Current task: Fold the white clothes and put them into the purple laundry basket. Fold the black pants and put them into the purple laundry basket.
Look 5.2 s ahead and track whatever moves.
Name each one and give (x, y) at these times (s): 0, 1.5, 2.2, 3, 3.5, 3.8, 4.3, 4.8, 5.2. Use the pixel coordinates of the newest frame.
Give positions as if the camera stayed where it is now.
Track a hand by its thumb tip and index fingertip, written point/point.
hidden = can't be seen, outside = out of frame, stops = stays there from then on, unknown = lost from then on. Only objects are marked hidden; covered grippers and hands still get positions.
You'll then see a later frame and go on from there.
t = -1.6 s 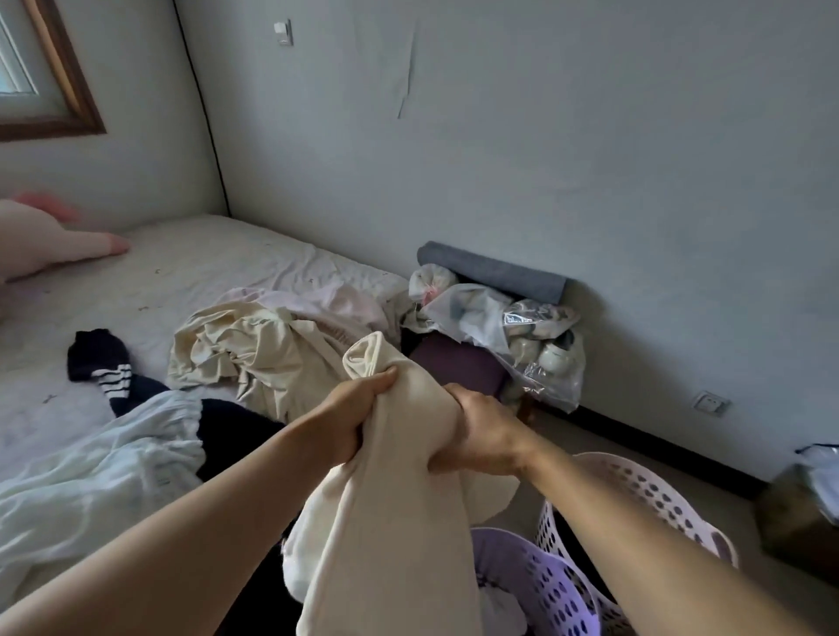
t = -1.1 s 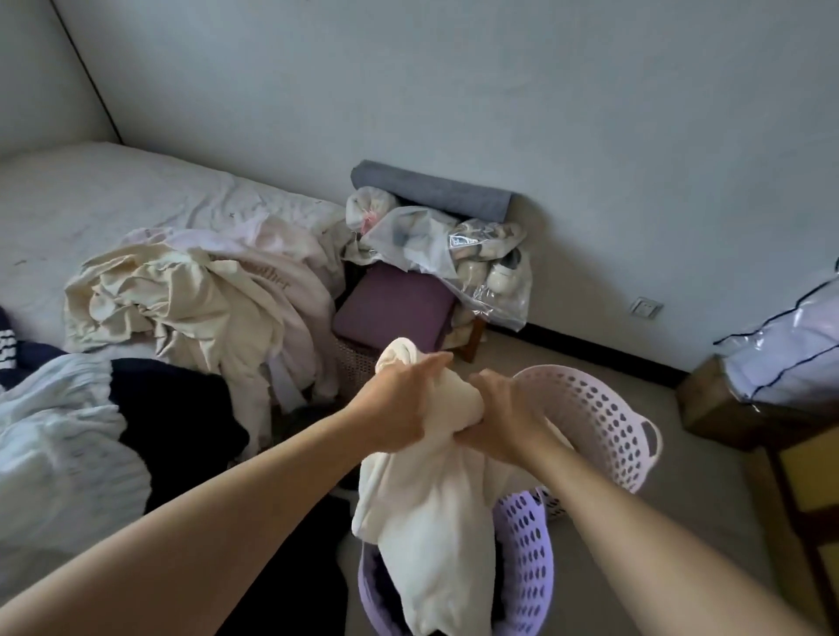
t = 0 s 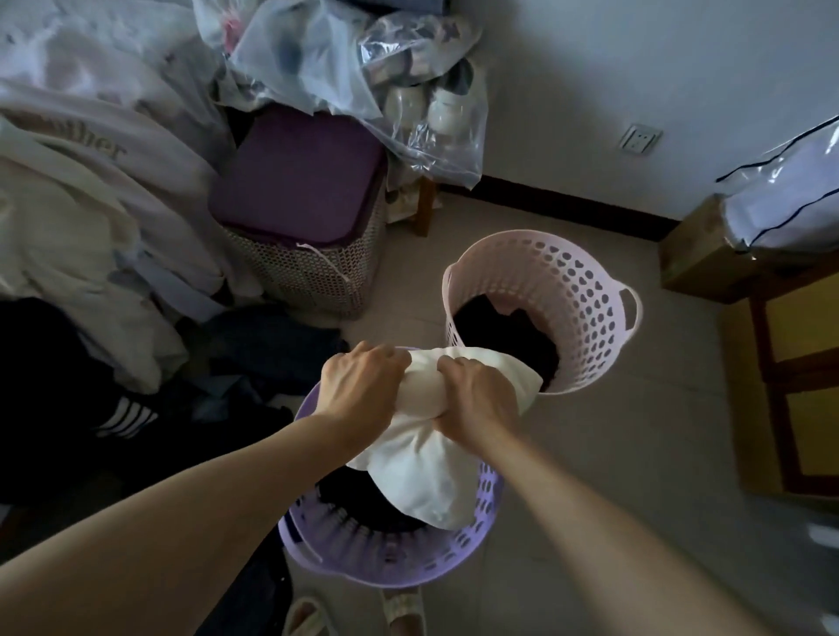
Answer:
white garment: (427, 439) (389, 432) (389, 432) (389, 432) (389, 432) (389, 432) hidden hidden hidden
black denim garment (black pants): (184, 459) (184, 459) (184, 459) (184, 459) (128, 543) (64, 579) outside outside outside
left hand: (392, 380)/(404, 365) (211, 557)/(199, 525) outside/(125, 616) (196, 543)/(151, 529) (180, 551)/(179, 554) (126, 582)/(132, 572) outside outside unknown
right hand: (432, 398)/(437, 373) (240, 527)/(241, 499) (158, 621)/(157, 594) (215, 539)/(188, 506) (197, 550)/(163, 515) (152, 543)/(143, 535) outside outside unknown

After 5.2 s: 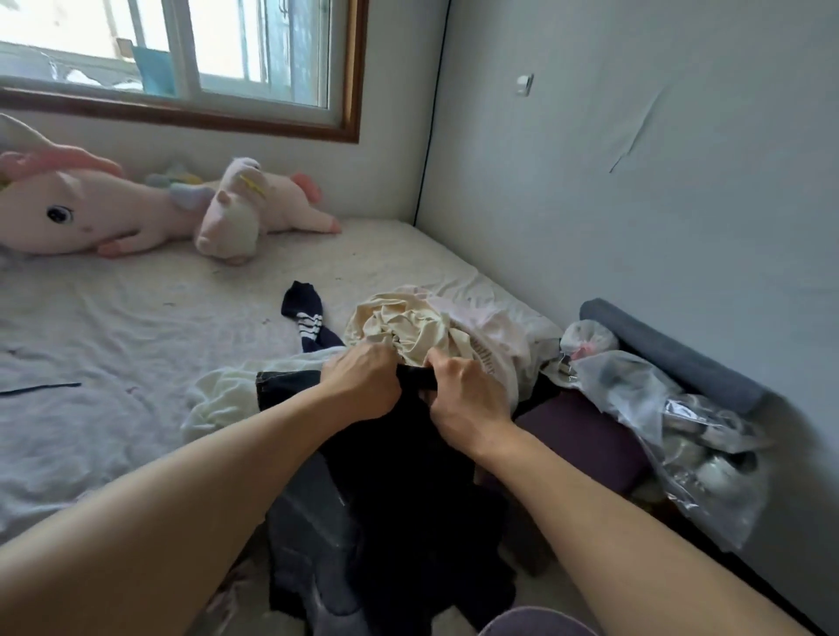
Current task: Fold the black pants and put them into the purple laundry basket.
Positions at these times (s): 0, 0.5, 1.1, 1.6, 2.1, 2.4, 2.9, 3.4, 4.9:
black denim garment (black pants): (393, 505) (447, 403) (454, 374) (484, 361) (500, 374) (529, 379) (520, 378) (494, 371) (503, 340)
left hand: (387, 369)/(391, 370) (458, 207)/(473, 212) (500, 179)/(451, 184) (511, 188)/(521, 193) (588, 160)/(516, 125) (596, 310)/(596, 232) (584, 140)/(580, 133) (506, 146)/(521, 131) (433, 192)/(444, 167)
right hand: (433, 371)/(425, 365) (531, 332)/(526, 331) (528, 200)/(505, 199) (566, 180)/(557, 176) (562, 242)/(564, 244) (583, 205)/(585, 203) (596, 227)/(582, 216) (638, 275)/(620, 283) (658, 271)/(652, 255)

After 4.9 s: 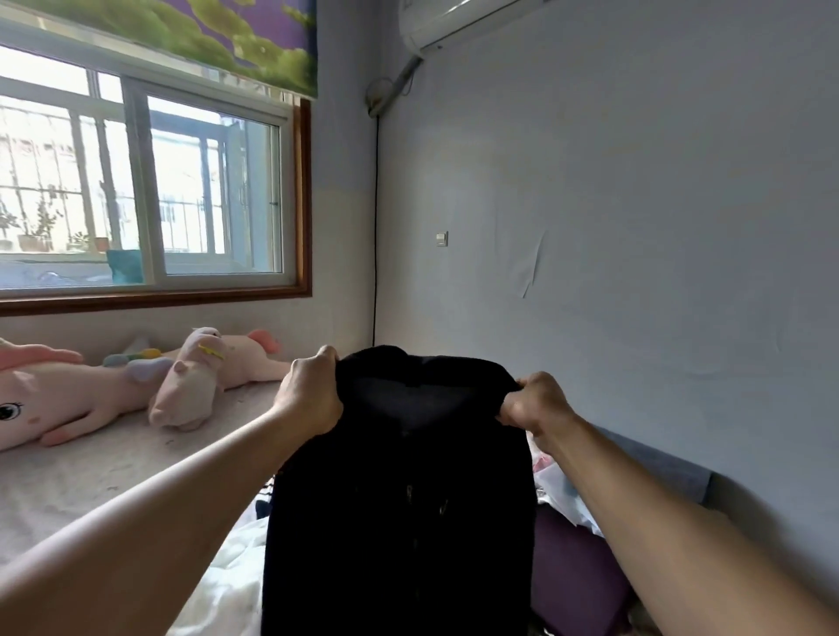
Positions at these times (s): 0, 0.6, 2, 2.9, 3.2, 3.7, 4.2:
black denim garment (black pants): (404, 498) (413, 510) (438, 522) (410, 485) (411, 480) (405, 497) (402, 490)
left hand: (324, 393)/(332, 372) (377, 383)/(350, 397) (447, 394)/(434, 388) (410, 335)/(390, 333) (415, 324)/(401, 324) (407, 341)/(378, 347) (382, 340)/(357, 357)
right hand: (502, 425)/(497, 412) (474, 381)/(490, 395) (444, 358)/(441, 337) (475, 425)/(473, 429) (442, 467)/(448, 439) (470, 461)/(453, 455) (450, 410)/(458, 423)

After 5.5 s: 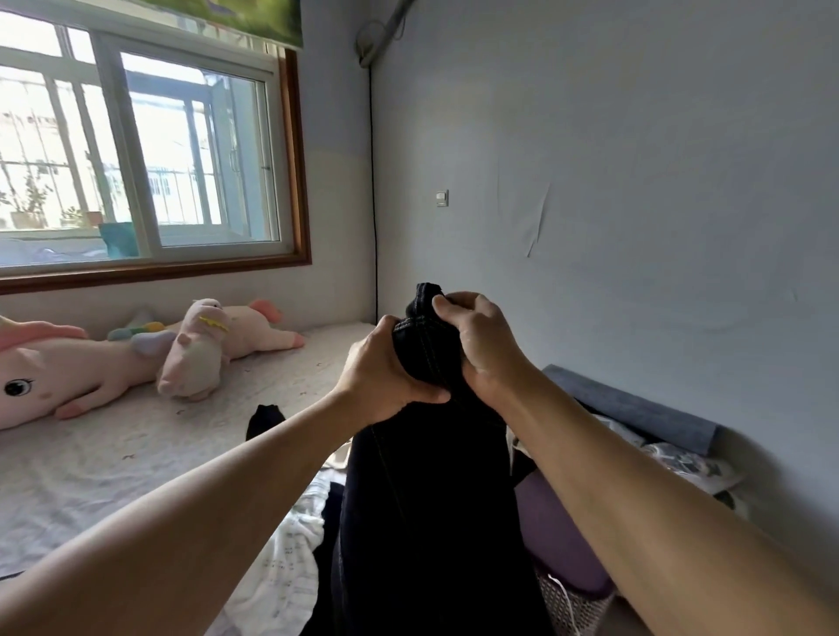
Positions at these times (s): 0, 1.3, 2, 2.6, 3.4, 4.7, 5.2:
black denim garment (black pants): (430, 479) (435, 516) (462, 608) outside outside outside outside
left hand: (447, 394)/(412, 341) (438, 430)/(430, 371) (423, 510)/(441, 455) (564, 632)/(574, 617) outside outside outside
right hand: (432, 300)/(433, 300) (449, 367)/(492, 327) (504, 516)/(505, 458) outside outside outside outside

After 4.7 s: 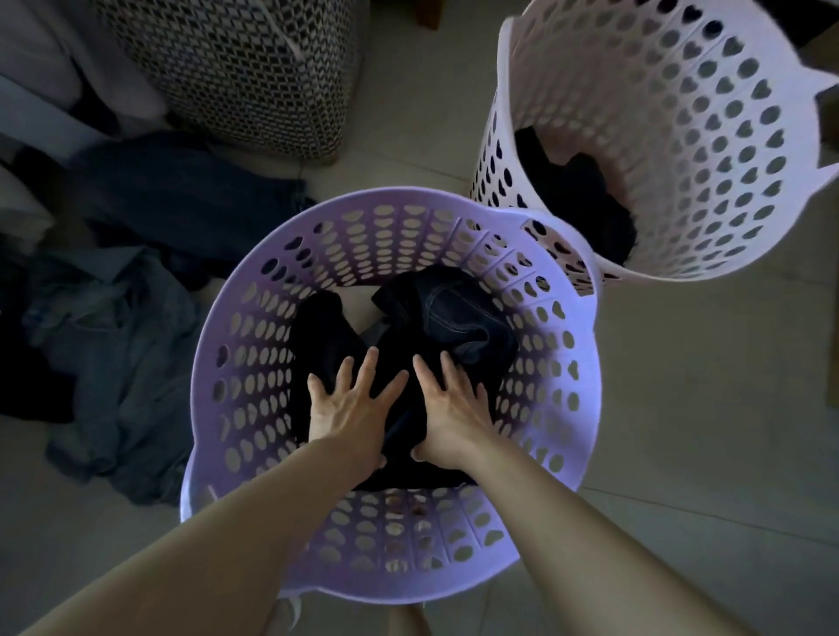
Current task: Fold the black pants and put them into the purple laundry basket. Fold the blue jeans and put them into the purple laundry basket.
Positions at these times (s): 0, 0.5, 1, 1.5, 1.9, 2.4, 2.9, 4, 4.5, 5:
black denim garment (black pants): (426, 354) (417, 370) (418, 365) (418, 365) (418, 365) (418, 365) (418, 365) (418, 365) hidden hidden
light blue jeans: (115, 367) (115, 367) (115, 367) (115, 367) (115, 367) (115, 367) (118, 367) outside hidden hidden
left hand: (384, 449)/(403, 358) (344, 471)/(360, 397) (270, 438)/(261, 353) outside (17, 548)/outside (142, 477)/(131, 432) (137, 470)/(117, 433) unknown
right hand: (416, 447)/(414, 349) (380, 449)/(376, 381) (263, 441)/(283, 357) outside (49, 504)/(44, 435) (164, 454)/(148, 415) (140, 427)/(142, 415) outside unknown

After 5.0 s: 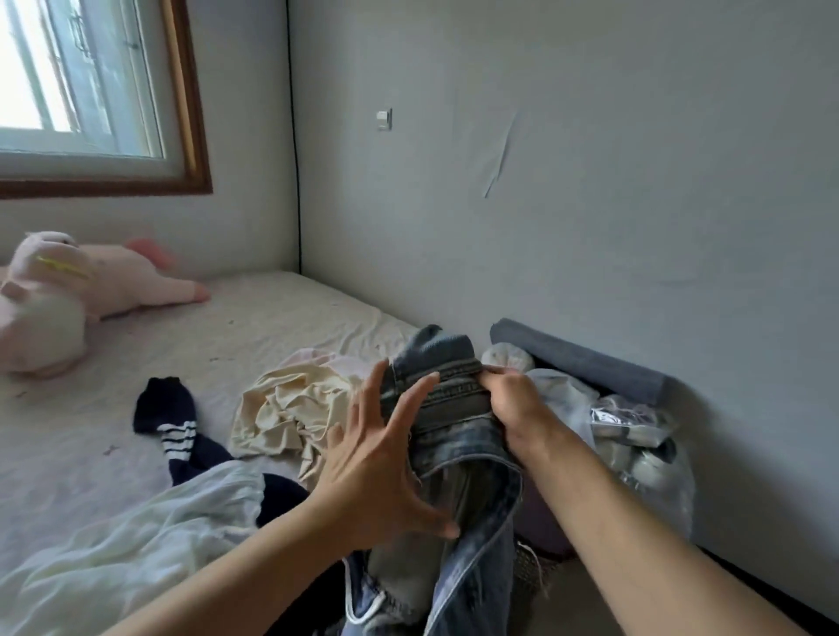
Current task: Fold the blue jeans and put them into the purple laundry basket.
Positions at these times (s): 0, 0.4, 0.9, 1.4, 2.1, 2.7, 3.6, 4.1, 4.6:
light blue jeans: (446, 485) (480, 463) (530, 453) (511, 416) (490, 400) (517, 385) (533, 408) (515, 384) (515, 371)
left hand: (460, 530)/(441, 368) (495, 342)/(529, 309) (565, 241)/(602, 254) (475, 127)/(492, 132) (347, 148)/(368, 150) (340, 147)/(373, 139) (420, 255)/(395, 258) (558, 160)/(572, 189) (550, 233)/(593, 183)
right hand: (469, 378)/(448, 379) (551, 332)/(536, 339) (610, 390)/(614, 375) (718, 329)/(732, 333) (790, 271)/(752, 264) (769, 237)/(822, 263) (732, 249)/(766, 278) (610, 185)/(615, 190) (624, 167)/(555, 140)

